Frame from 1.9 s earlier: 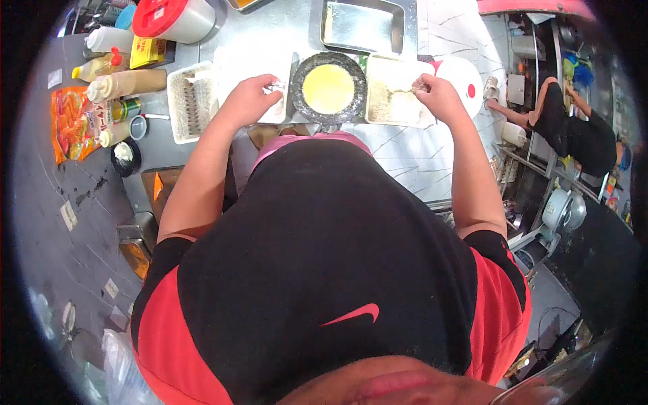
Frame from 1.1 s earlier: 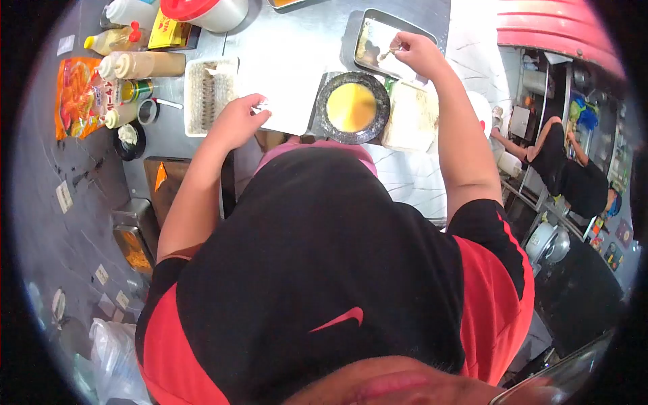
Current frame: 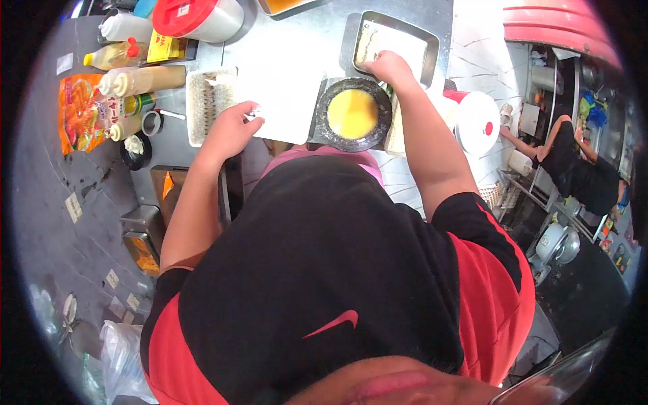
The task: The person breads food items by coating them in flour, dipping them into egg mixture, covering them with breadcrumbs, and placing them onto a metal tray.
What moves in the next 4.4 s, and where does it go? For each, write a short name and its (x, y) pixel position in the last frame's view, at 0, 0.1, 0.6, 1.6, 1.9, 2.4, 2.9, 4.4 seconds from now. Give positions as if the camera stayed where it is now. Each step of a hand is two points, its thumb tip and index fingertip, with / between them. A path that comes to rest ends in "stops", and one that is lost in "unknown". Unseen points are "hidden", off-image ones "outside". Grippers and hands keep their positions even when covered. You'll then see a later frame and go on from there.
left hand: (261, 120)/(256, 108) (257, 121)/(253, 110) (204, 125)/(200, 118) (208, 108)/(210, 87) (209, 113)/(210, 91) (208, 116)/(212, 97) (208, 114)/(210, 102) (215, 85)/(206, 86)
right hand: (369, 64)/(377, 64) (373, 60)/(381, 60) (353, 110)/(359, 108) (349, 129)/(354, 127) (349, 128)/(357, 127) (351, 128)/(358, 125) (350, 129)/(356, 127) (346, 134)/(354, 132)

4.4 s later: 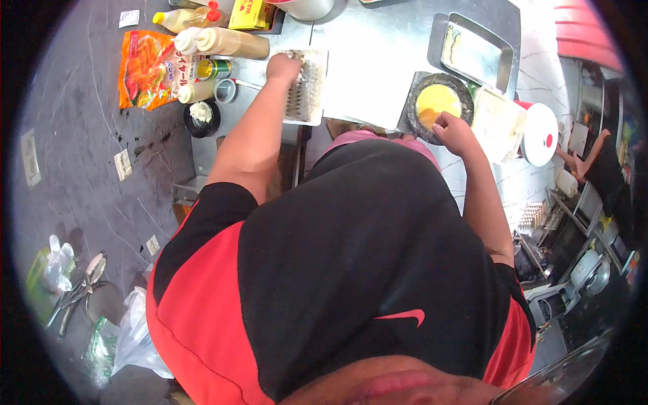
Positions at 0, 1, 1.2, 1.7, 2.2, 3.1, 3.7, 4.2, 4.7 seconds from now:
bunch of raw shrimp: hidden hidden hidden (298, 66) (302, 64) (357, 74) (368, 78) stops
left hand: (301, 61)/(289, 62) (297, 82)/(297, 72) (297, 82)/(297, 72) (301, 75)/(296, 66) (306, 63)/(301, 67) (351, 69)/(348, 65) (355, 87)/(356, 79) (355, 87)/(357, 75) (354, 87)/(355, 84)

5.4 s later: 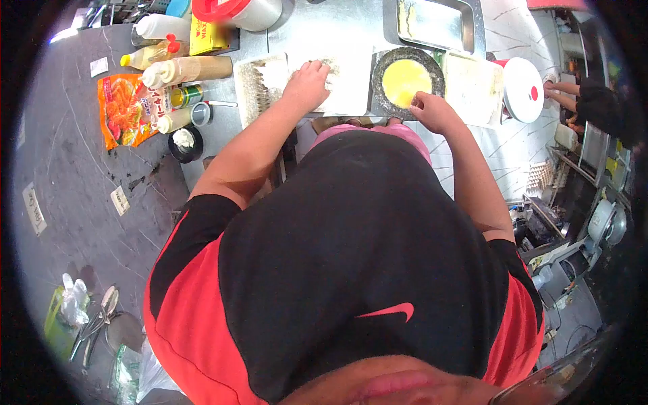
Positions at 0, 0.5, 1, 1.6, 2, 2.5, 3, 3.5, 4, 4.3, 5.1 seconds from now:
left hand: (325, 90)/(325, 70) (324, 91)/(325, 78) (331, 92)/(330, 78) (325, 91)/(329, 79) (321, 75)/(328, 59) (330, 71)/(332, 54) (330, 75)/(329, 60) (325, 65)/(322, 46) (323, 69)/(324, 50) (324, 71)/(317, 53) (316, 81)/(313, 73)

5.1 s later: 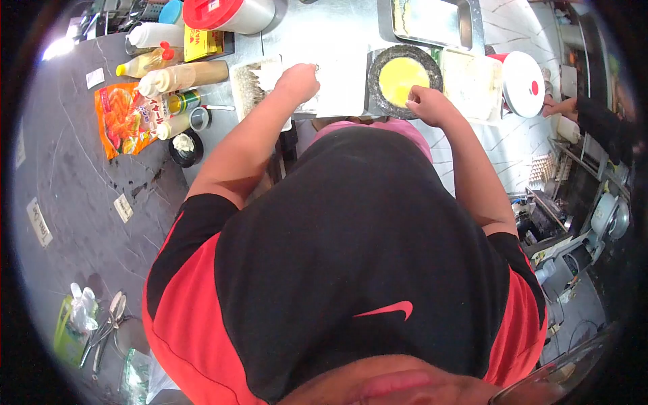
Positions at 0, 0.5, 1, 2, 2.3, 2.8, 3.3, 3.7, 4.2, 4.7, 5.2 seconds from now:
single shrimp: (317, 70) (318, 66) (316, 64) (383, 82) (424, 89) (435, 88) (421, 82) (405, 86) (420, 85) stops
left hand: (312, 82)/(309, 74) (317, 68)/(319, 59) (315, 66)/(315, 55) (374, 85)/(366, 74) (412, 92)/(405, 82) (427, 90)/(420, 78) (413, 86)/(407, 76) (403, 89)/(400, 83) (414, 85)/(407, 75) (408, 85)/(400, 74) (414, 86)/(406, 76)
right hand: (409, 102)/(415, 101) (413, 103)/(419, 102) (415, 105)/(421, 101) (509, 120)/(503, 104) (580, 207)/(582, 200) (596, 214)/(598, 201) (534, 131)/(526, 115) (506, 118)/(498, 110) (502, 115)/(494, 107) (499, 118)/(493, 109) (496, 118)/(490, 110)

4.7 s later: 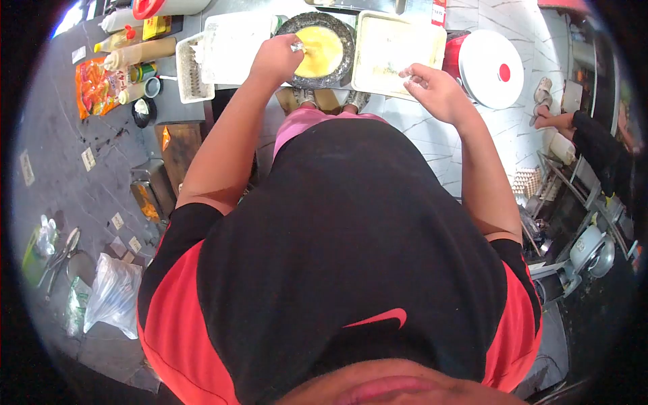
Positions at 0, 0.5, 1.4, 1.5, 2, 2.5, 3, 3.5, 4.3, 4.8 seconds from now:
single shrimp: (311, 49) (299, 48) (299, 56) (300, 57) (319, 56) (386, 61) (389, 58) (389, 58) (389, 57) (384, 62)
left hand: (297, 51)/(296, 41) (292, 50)/(292, 41) (294, 60)/(292, 49) (293, 61)/(291, 49) (317, 61)/(316, 49) (371, 64)/(375, 56) (338, 63)/(342, 50) (307, 67)/(308, 56) (287, 69)/(285, 58) (280, 71)/(280, 60)
right hand: (408, 83)/(406, 75) (405, 84)/(404, 76) (400, 84)/(399, 76) (397, 84)/(398, 77) (405, 84)/(405, 77) (416, 86)/(412, 77) (403, 60)/(395, 41) (381, 71)/(378, 51) (384, 70)/(399, 50) (375, 74)/(394, 54)

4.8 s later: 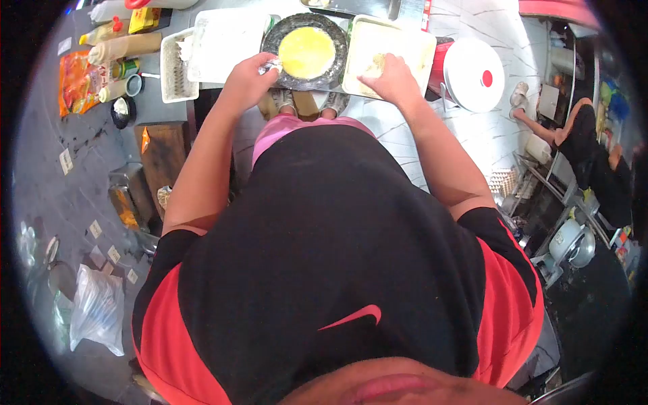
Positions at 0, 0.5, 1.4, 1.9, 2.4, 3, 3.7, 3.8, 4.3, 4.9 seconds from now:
single shrimp: (376, 66) (386, 76) (382, 60) (386, 48) outside outside outside outside stops
left hand: (275, 70)/(275, 59) (276, 69)/(275, 59) (274, 67)/(271, 57) (267, 70)/(266, 59) (254, 78)/(253, 67) (238, 91)/(235, 81) (231, 87)/(228, 77) (224, 87)/(222, 77) (215, 54)/(214, 51) (209, 49)/(212, 41)
right hand: (366, 77)/(385, 58) (379, 63)/(372, 58) (379, 54)/(385, 52) (394, 41)/(394, 43) outside outside (341, 5)/(353, 3) outside (359, 47)/(368, 52) (353, 83)/(361, 88)

